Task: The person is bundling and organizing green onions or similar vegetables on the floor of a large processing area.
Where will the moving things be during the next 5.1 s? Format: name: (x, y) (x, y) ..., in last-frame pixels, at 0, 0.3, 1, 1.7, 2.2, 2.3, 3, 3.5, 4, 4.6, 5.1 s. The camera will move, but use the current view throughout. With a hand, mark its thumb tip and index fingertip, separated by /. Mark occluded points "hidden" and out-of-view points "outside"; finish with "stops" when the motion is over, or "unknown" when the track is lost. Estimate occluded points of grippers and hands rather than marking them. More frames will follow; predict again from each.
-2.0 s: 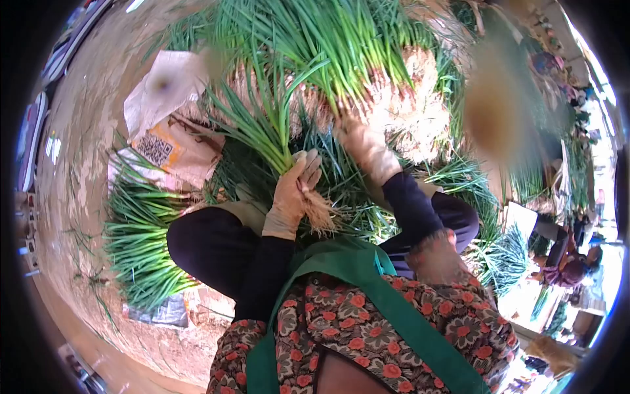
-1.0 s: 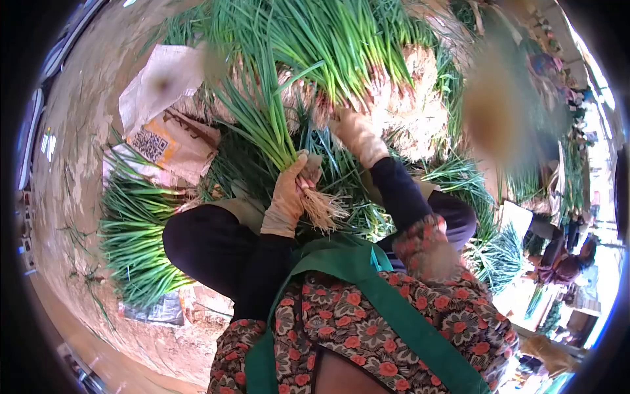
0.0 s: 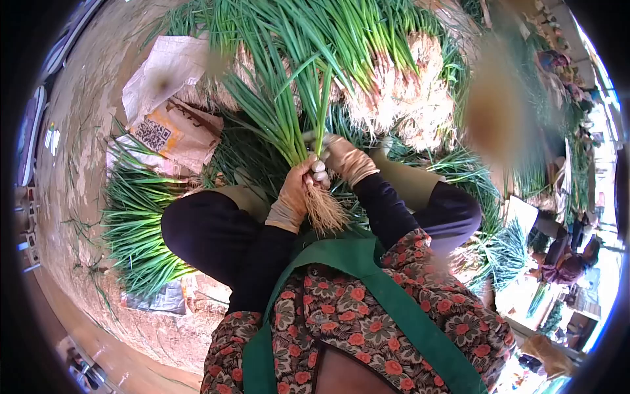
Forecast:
left hand: (311, 155)/(318, 156) (312, 153)/(319, 160) (310, 154)/(313, 155) (307, 150)/(313, 161) (321, 154)/(327, 157) (324, 156)/(330, 158) (463, 223)/(461, 202) (488, 226)/(487, 209) (528, 340)/(536, 318) outside/(523, 386) (516, 389)/(526, 370)
right hand: (316, 129)/(305, 136) (312, 132)/(310, 150) (309, 132)/(313, 140) (317, 166)/(319, 160) (336, 168)/(335, 167) (336, 174)/(331, 173) (376, 126)/(373, 127) (387, 115)/(383, 116) (439, 178)/(433, 175) (452, 217)/(446, 212) (453, 223)/(445, 218)

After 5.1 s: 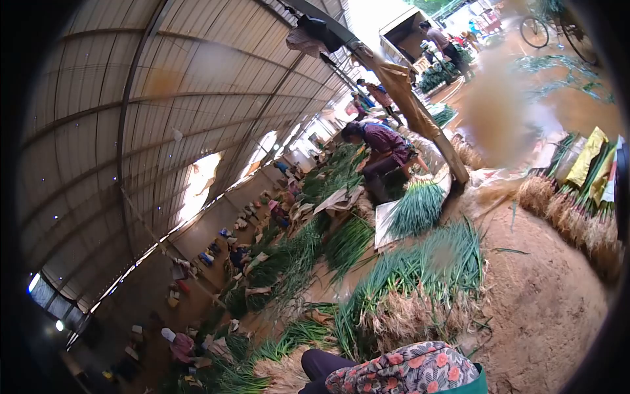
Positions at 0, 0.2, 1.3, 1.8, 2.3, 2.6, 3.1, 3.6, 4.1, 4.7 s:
left hand: (293, 299)/(296, 294) (282, 312)/(287, 309) outside outside outside outside outside outside outside outside
right hand: (275, 380)/(278, 382) (277, 383)/(278, 385) outside outside outside outside outside outside outside outside

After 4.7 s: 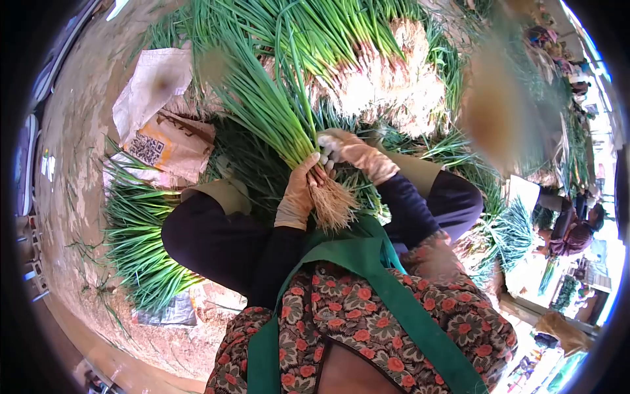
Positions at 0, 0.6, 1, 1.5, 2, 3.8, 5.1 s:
bunch of green onions: (293, 141) (271, 134) (270, 141) (256, 134) (275, 134) (270, 131) (278, 124)
left hand: (315, 150)/(320, 161) (287, 149)/(302, 140) (295, 146)/(305, 144) (270, 146)/(284, 129) (296, 145)/(304, 148) (287, 140)/(301, 134) (287, 139)/(312, 128)
right hand: (324, 142)/(321, 145) (325, 98)/(322, 86) (322, 170)/(318, 170) (317, 139)/(311, 132) (322, 145)/(319, 140) (330, 108)/(335, 109) (341, 87)/(350, 80)

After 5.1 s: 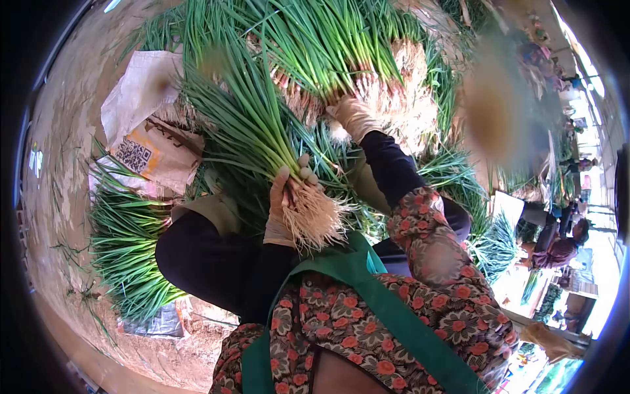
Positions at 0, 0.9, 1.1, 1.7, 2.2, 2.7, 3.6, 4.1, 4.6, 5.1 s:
bunch of green onions: (276, 153) (283, 159) (285, 161) (291, 161) (288, 168) (278, 159) (289, 161) (287, 161) (288, 166) (290, 160)
left hand: (284, 170)/(309, 159) (301, 171)/(306, 181) (305, 172)/(310, 178) (305, 176)/(307, 186) (280, 182)/(316, 175) (279, 174)/(306, 158) (303, 175)/(303, 192) (301, 176)/(319, 171) (282, 176)/(313, 163) (293, 172)/(316, 163)
right hand: (337, 108)/(346, 101) (317, 125)/(330, 123) (325, 139)/(327, 135) (325, 160)/(329, 159) (339, 188)/(337, 190) (341, 123)/(338, 122) (316, 154)/(315, 147) (319, 136)/(314, 143) (347, 211)/(349, 208) (330, 136)/(336, 131)

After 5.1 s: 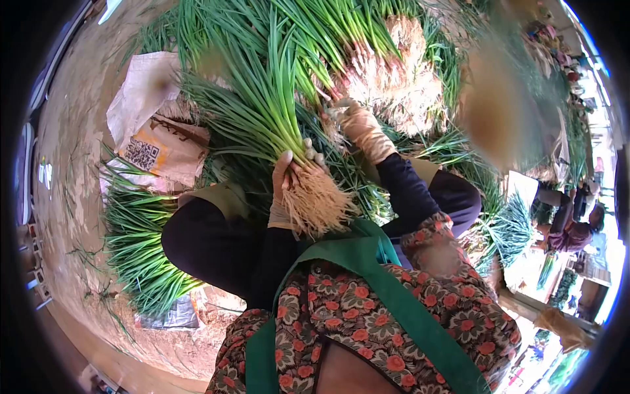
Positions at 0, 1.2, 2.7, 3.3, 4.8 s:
left hand: (288, 150)/(311, 139) (280, 157)/(309, 146) (293, 151)/(315, 146) (278, 160)/(305, 148) (284, 148)/(312, 134)
right hand: (328, 114)/(336, 110) (328, 108)/(319, 113) (306, 120)/(304, 122) (301, 135)/(300, 135) (309, 107)/(312, 107)

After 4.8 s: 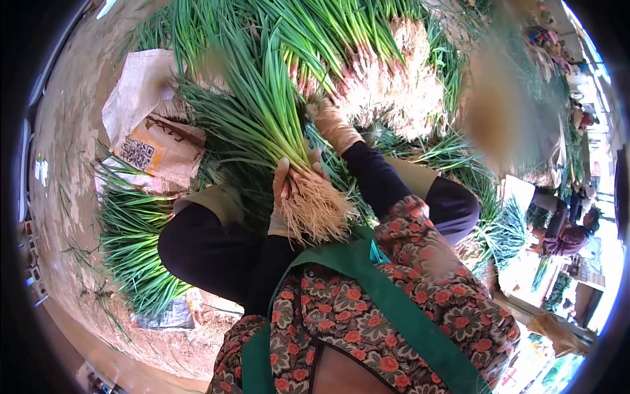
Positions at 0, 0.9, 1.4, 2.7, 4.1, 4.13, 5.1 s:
bunch of green onions: (283, 143) (286, 144) (284, 144) (277, 146) (275, 138) (275, 138) (271, 146)
left hand: (282, 158)/(311, 143) (293, 154)/(311, 143) (289, 158)/(303, 167) (270, 159)/(298, 134) (271, 156)/(307, 134) (271, 156)/(306, 134) (271, 154)/(303, 141)
right hand: (308, 111)/(310, 111) (329, 175)/(326, 163) (312, 113)/(303, 118) (341, 182)/(345, 180) (341, 83)/(348, 67) (339, 86)/(347, 70) (306, 153)/(308, 152)

